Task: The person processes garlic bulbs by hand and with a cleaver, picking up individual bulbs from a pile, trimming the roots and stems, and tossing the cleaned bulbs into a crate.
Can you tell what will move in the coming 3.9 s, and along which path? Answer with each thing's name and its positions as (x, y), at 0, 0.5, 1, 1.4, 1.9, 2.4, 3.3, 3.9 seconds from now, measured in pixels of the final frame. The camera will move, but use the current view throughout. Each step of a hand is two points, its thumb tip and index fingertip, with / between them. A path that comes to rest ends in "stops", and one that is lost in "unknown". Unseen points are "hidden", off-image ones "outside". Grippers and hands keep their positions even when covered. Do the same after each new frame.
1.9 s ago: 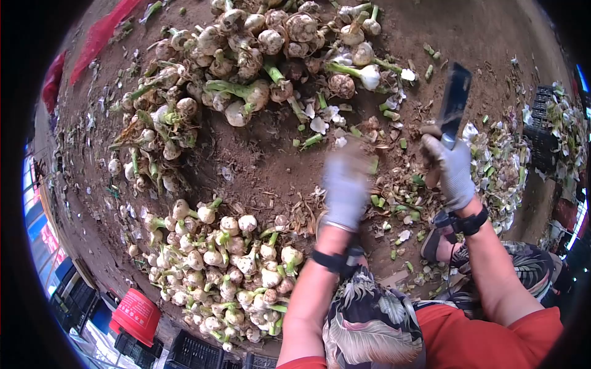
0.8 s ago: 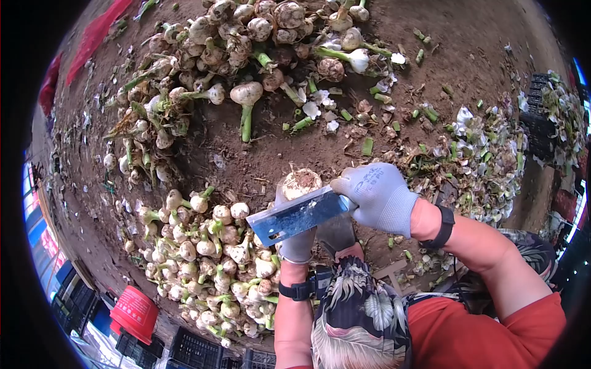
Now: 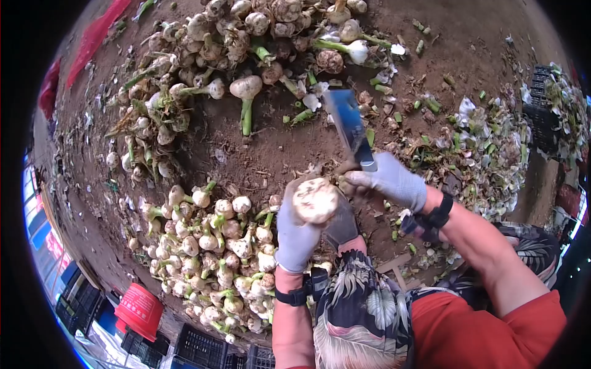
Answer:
steel cleaver: (349, 125) (293, 185) (372, 104) (350, 60) (302, 142) (297, 202) (299, 209) (329, 163)
garlic bulb with thick green stem: (315, 200) (295, 200) hidden hidden hidden hidden hidden hidden
wide garlic bulb with green stem: (246, 87) (246, 87) (246, 87) (287, 114) (298, 167) (296, 175) (300, 182) (307, 205)
left hand: (326, 207)/(315, 181) (303, 194)/(302, 181) (236, 162)/(207, 148) (281, 139)/(274, 124) (316, 187)/(307, 164) (307, 206)/(305, 189) (308, 204)/(296, 183) (284, 198)/(296, 184)
right hand: (352, 175)/(347, 176) (332, 194)/(329, 178) (371, 143)/(373, 141) (333, 108)/(331, 108) (338, 159)/(326, 150) (351, 192)/(337, 177) (352, 196)/(340, 187) (328, 202)/(318, 180)

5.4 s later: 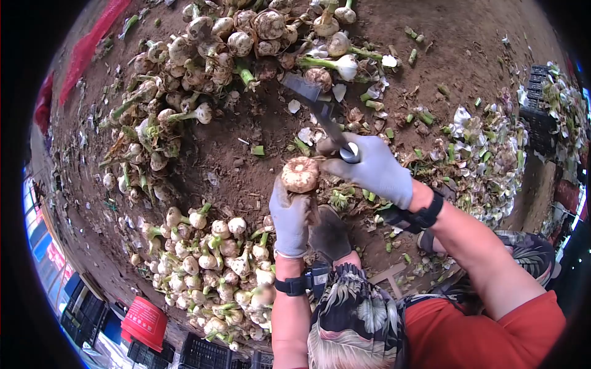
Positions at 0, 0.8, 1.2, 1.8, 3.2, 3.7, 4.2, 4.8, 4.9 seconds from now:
steel cleaver: (314, 104) (301, 223) (358, 135) (354, 180) (300, 229) (309, 187) (326, 145) (393, 103) (397, 99)
brownish garlic bulb: (300, 174) (304, 197) (328, 209) (237, 258) hidden hidden hidden hidden hidden
soil-covered lobed garlic bulb: (319, 78) (319, 78) (319, 78) (319, 78) (300, 194) (318, 237) (303, 214) hidden hidden
left hand: (305, 193)/(302, 169) (296, 217)/(288, 196) (312, 214)/(315, 190) (238, 257)/(230, 248) (307, 219)/(298, 202) (306, 236)/(311, 210) (286, 212)/(296, 194) (247, 217)/(230, 197) (307, 132)/(292, 100)
right hand: (328, 167)/(324, 154) (349, 203)/(338, 195) (344, 193)/(335, 185) (375, 193)/(377, 189) (355, 206)/(347, 197) (355, 192)/(344, 186) (320, 209)/(315, 198) (383, 147)/(383, 148) (388, 143)/(388, 142)

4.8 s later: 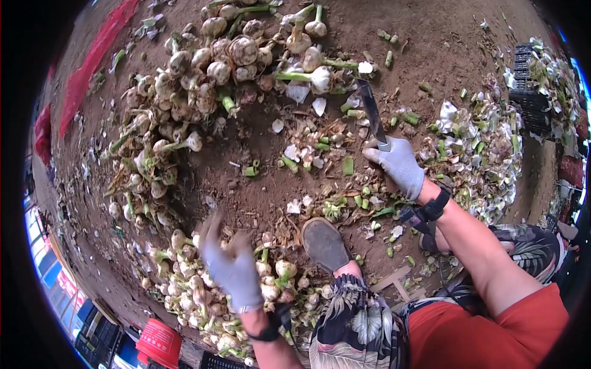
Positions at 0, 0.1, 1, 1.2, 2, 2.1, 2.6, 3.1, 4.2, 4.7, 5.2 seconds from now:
steel cleaver: (370, 109) (374, 104) (296, 199) (291, 212) (343, 131) (344, 142) (381, 184) (370, 119) (283, 184) (290, 261) (313, 219)
white garlic bulb with long stem: (320, 78) (320, 78) (299, 175) (298, 186) (324, 201) (313, 203) (281, 280) hidden hidden hidden hidden
large round garlic bulb: hidden hidden hidden hidden hidden hidden hidden (186, 79) (292, 215) (293, 224) (302, 253)
left hand: (240, 235)/(223, 217) (284, 151)/(266, 123) (310, 198)/(306, 184) (309, 205)/(298, 190) (293, 212)/(292, 186) (287, 209)/(287, 192) (276, 276)/(265, 274) (181, 66)/(159, 66) (302, 233)/(289, 211) (299, 250)/(284, 231) (321, 273)/(304, 248)
right hand: (365, 154)/(367, 155) (370, 149)/(370, 149) (346, 185)/(334, 175) (346, 196)/(333, 188) (334, 192)/(325, 187) (325, 209)/(319, 195) (377, 193)/(383, 188) (373, 159)/(379, 157) (313, 209)/(307, 193) (334, 238)/(320, 228) (348, 219)/(338, 215)

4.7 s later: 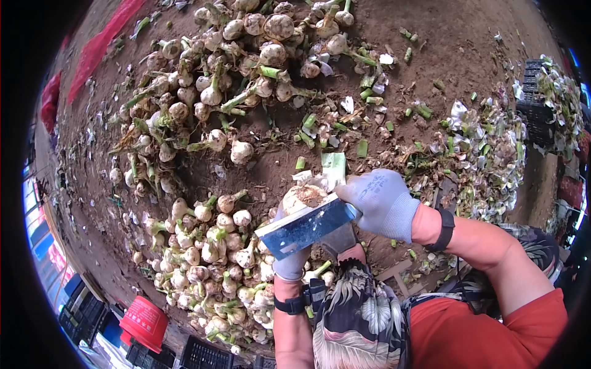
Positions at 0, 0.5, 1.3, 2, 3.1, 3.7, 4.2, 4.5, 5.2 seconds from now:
steel cleaver: (305, 228) (328, 192) (334, 180) (335, 129) (313, 199) (295, 200) (370, 161) (332, 123) (308, 223)
large round garlic bulb: (304, 200) (311, 229) (277, 257) (285, 249) stops
small tan garlic bulb: (225, 203) (225, 203) (225, 203) (232, 201) (309, 239) (307, 229) hidden hidden hidden
plump pale garlic bulb: (241, 152) (241, 152) (241, 152) (241, 152) (241, 152) (241, 152) (241, 152) (251, 145) (310, 192)
left hand: (312, 220)/(300, 198) (337, 242)/(321, 214) (274, 256)/(261, 245) (236, 200)/(218, 196) (311, 245)/(307, 224) (308, 228)/(308, 213) (230, 260)/(213, 247) (260, 154)/(246, 133) (314, 210)/(308, 190)
right hand: (352, 207)/(340, 195) (363, 194)/(352, 190) (368, 195)/(364, 191) (335, 174)/(337, 168) (356, 209)/(355, 203) (321, 226)/(316, 215) (365, 182)/(368, 178) (333, 170)/(334, 162) (354, 200)/(340, 192)

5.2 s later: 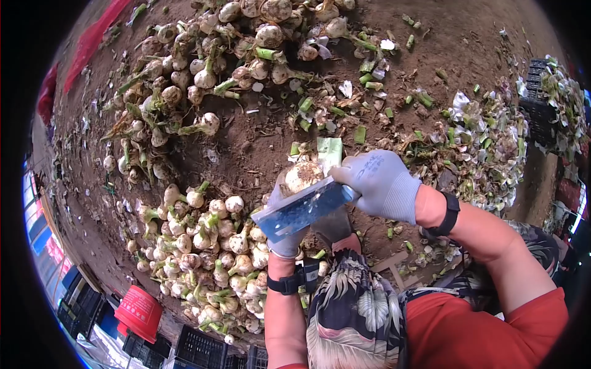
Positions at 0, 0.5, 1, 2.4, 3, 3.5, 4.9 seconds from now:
steel cleaver: (301, 209) (320, 161) (353, 131) (283, 128) (274, 193) (320, 154) (293, 71)
plump pale garlic bulb: (304, 177) (344, 235) (334, 212) hidden hidden hidden hidden
garlic bulb with ragged stem: (210, 124) (210, 124) (210, 124) (237, 148) (277, 169) (298, 203) hidden
small garlic bulb with roots: (242, 76) (242, 76) (242, 76) (242, 76) (242, 76) (242, 76) (281, 146)
left hand: (308, 196)/(302, 175) (338, 235)/(333, 202) (318, 223)/(326, 191) (252, 151)/(238, 136) (289, 194)/(278, 173) (310, 206)/(304, 191) (294, 145)/(290, 132)
right hand: (350, 187)/(336, 177) (360, 169)/(350, 163) (349, 182)/(345, 180) (318, 154)/(318, 147) (320, 176)/(316, 168) (334, 174)/(331, 167) (292, 123)/(291, 121)

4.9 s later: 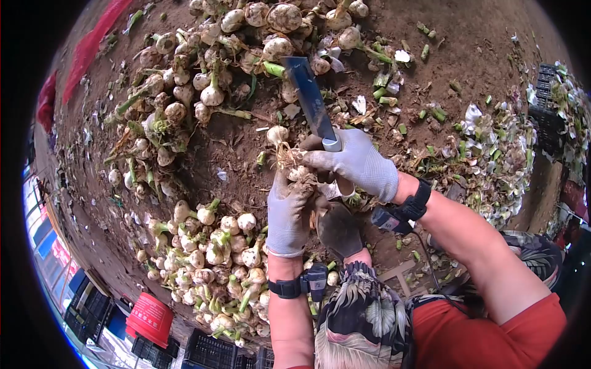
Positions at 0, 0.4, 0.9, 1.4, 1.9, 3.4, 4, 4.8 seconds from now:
steel cleaver: (308, 97) (298, 205) (310, 222) (304, 202) (372, 136) (302, 214) (301, 193) (383, 114)
small garlic bulb with roots: (295, 172) (298, 186) (308, 193) (306, 213) hidden hidden hidden hidden
small garlic bulb with thin stem: (277, 136) (277, 136) (277, 136) (277, 136) (277, 136) (305, 187) (306, 206) hidden
small dirty garlic bulb: (289, 92) (289, 92) (289, 92) (289, 92) (289, 92) (289, 92) (289, 92) (304, 86)
left hand: (310, 177)/(305, 161) (314, 209)/(306, 193) (321, 223)/(305, 205) (326, 239)/(336, 228) (232, 250)/(219, 245) (319, 217)/(304, 195) (325, 227)/(330, 218) (310, 90)/(282, 91)
right hand: (309, 157)/(306, 150) (351, 190)/(344, 183) (361, 204)/(348, 196) (352, 212)/(346, 204) (383, 176)/(391, 172) (353, 199)/(347, 194) (348, 201)/(342, 193) (382, 149)/(386, 142)

